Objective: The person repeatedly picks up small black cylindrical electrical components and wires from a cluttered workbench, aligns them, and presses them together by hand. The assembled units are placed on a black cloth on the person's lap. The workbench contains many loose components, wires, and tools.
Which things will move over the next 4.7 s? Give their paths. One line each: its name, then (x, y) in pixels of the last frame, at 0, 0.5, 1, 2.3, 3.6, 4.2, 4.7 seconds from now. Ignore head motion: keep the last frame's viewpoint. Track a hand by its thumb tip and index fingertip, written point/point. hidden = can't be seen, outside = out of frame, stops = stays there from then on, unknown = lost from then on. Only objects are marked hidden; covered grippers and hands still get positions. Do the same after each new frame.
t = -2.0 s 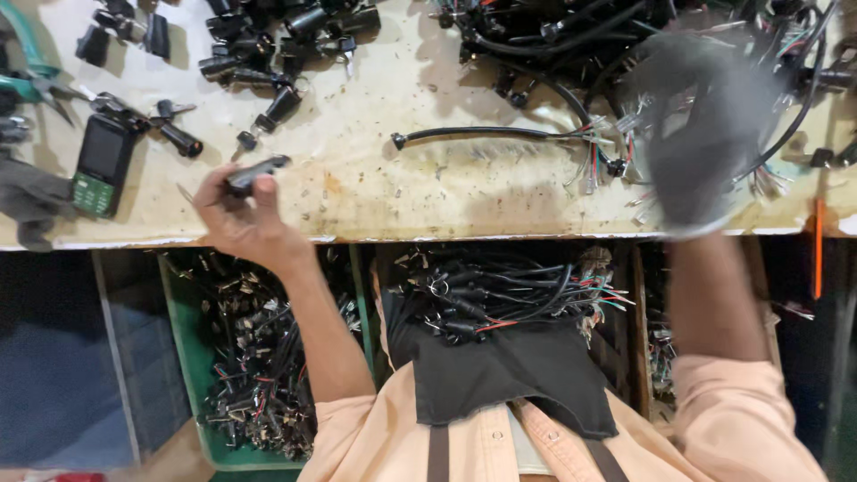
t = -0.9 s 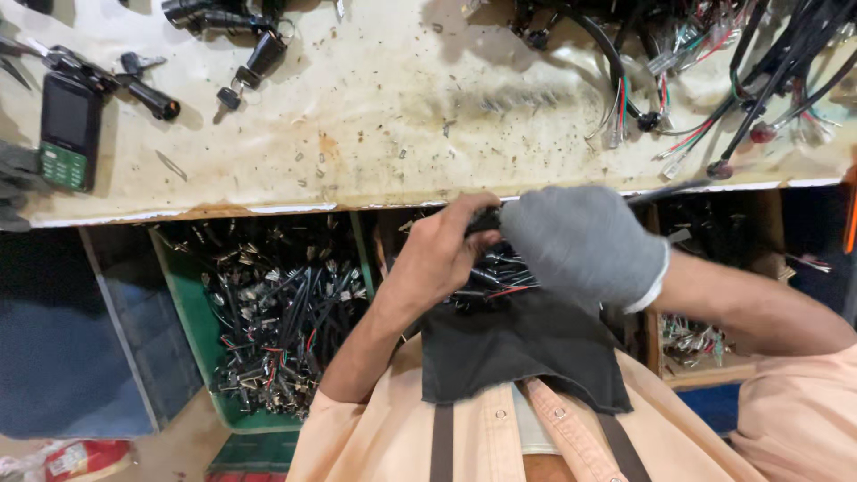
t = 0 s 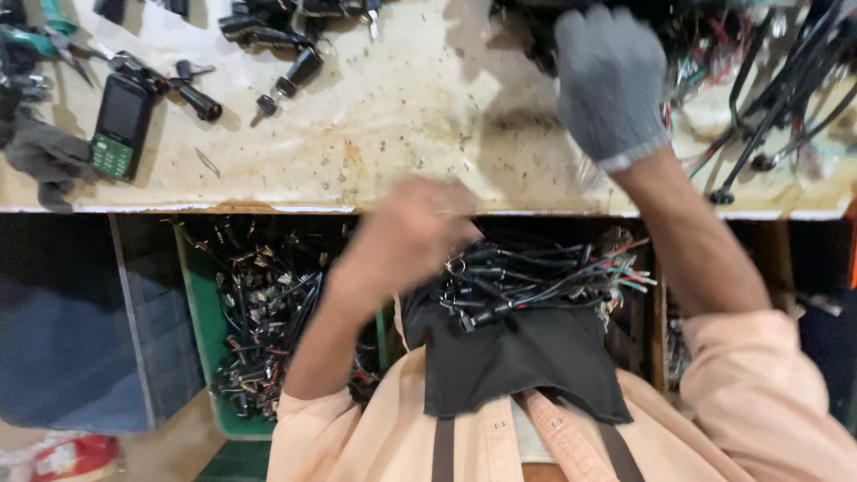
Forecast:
bundle of black cables: (643, 20) outside outside (568, 77) stops
handful of black lock cylinders: hidden (339, 38) (354, 96) (346, 83) stops
black ignition lock cylinder: hidden hidden hidden (418, 186) (493, 243) (503, 266) (502, 291)
black cable with round connector: hidden hidden hidden hidden (661, 215) (566, 286) (558, 290)
left hand: (466, 240)/(461, 221) (374, 47)/(347, 0) (382, 86)/(360, 58) (409, 192)/(421, 151) (496, 262)/(506, 218) (515, 288)/(518, 246) (499, 302)/(511, 266)
right hand: (572, 55)/(570, 54) (600, 92)/outside outside (694, 86)/(725, 47) (527, 247)/(544, 246) (527, 267)/(535, 265) (515, 298)/(523, 289)

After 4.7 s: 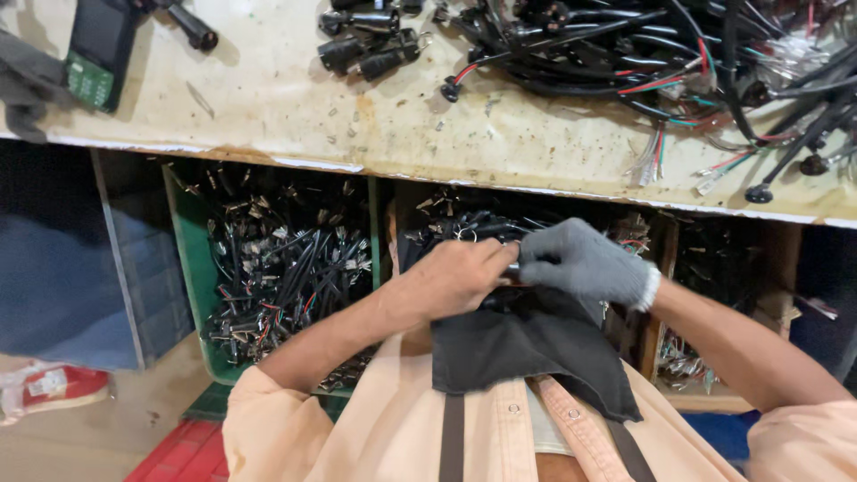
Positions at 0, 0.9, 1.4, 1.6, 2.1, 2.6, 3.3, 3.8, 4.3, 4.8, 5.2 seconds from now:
black ignition lock cylinder: (509, 270) (491, 293) (491, 293) (491, 293) hidden hidden hidden hidden hidden hidden hidden
black ignition lock cylinder: (384, 62) (402, 77) (500, 199) (520, 196) (516, 200) (517, 209) (515, 219) (530, 224) (544, 242) (538, 220) (533, 235)
black cable with round connector: (549, 43) (631, 146) (682, 211) (724, 229) (679, 233) (670, 191) (662, 211) (655, 203) (582, 269) (591, 230) (550, 267)
left hand: (503, 280)/(520, 246) (414, 93)/(388, 61) (512, 219)/(512, 181) (530, 218)/(533, 170) (512, 216)/(518, 171) (528, 224)/(531, 186) (522, 236)/(536, 200) (523, 236)/(533, 195) (545, 266)/(560, 223) (546, 235)/(545, 188) (530, 252)/(537, 216)
right hand: (521, 279)/(530, 271) (573, 184)/(553, 148) (559, 203)/(559, 161) (569, 224)/(560, 173) (547, 225)/(548, 193) (540, 224)/(548, 190) (538, 239)/(543, 221) (548, 231)/(550, 207) (562, 255)/(563, 242) (561, 242)/(578, 208) (549, 250)/(557, 226)

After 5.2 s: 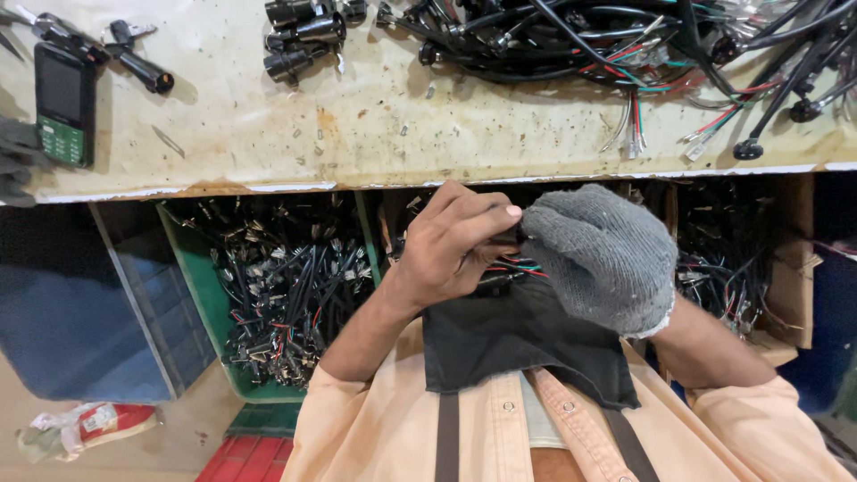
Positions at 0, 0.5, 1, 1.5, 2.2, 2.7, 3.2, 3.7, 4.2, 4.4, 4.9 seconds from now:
black ignition lock cylinder: (509, 230) (534, 239) (518, 250) (505, 274) (487, 284) stops
black cable with round connector: (529, 261) (591, 246) (551, 274) (573, 238) (528, 266) stops
black ignition lock cylinder: (285, 63) (285, 63) (285, 63) (285, 63) (285, 63) (309, 93) (468, 206) (485, 212) (496, 211) (495, 206) (500, 226)
black cable with round connector: hidden hidden hidden hidden hidden (590, 147) (579, 266) (585, 283) (624, 313) (627, 294) (655, 288)
left hand: (514, 245)/(510, 211) (531, 257)/(538, 236) (521, 266)/(526, 264) (506, 286)/(536, 268) (348, 120)/(311, 75) (335, 100)/(296, 82) (485, 224)/(485, 179) (500, 228)/(495, 191) (505, 224)/(506, 190) (500, 220)/(501, 180) (507, 241)/(510, 203)
right hand: (530, 242)/(532, 217) (551, 256)/(559, 228) (543, 268)/(536, 248) (585, 288)/(579, 257) (587, 58)/(604, 24) (487, 142)/(484, 107) (536, 187)/(524, 182) (522, 201)/(511, 223) (516, 228)/(516, 194) (524, 218)/(516, 197) (531, 233)/(528, 232)

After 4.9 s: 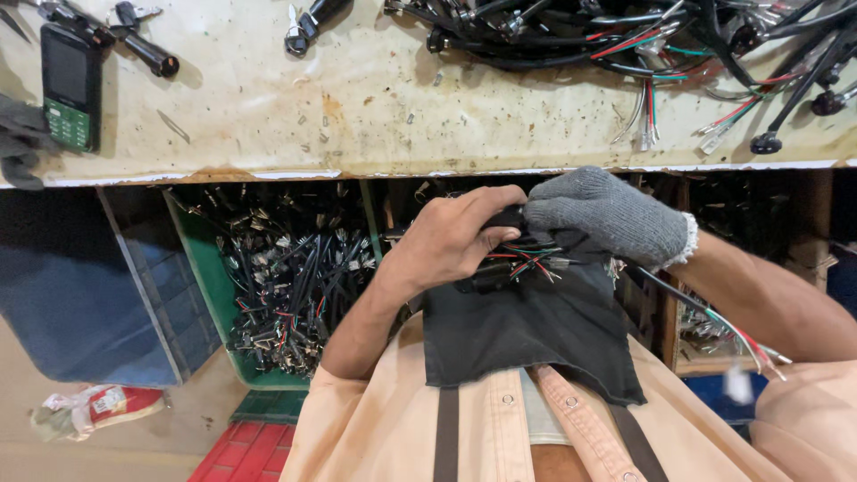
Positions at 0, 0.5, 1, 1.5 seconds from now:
black ignition lock cylinder: (506, 218) (515, 221) (523, 235) (531, 270)
black cable with round connector: (663, 285) (704, 281) (726, 300) (602, 304)
left hand: (513, 234)/(517, 195) (519, 239)/(524, 204) (527, 258)/(541, 208) (512, 304)/(542, 283)
right hand: (538, 226)/(534, 225) (542, 220)/(555, 220) (551, 250)/(545, 238) (556, 275)/(557, 263)

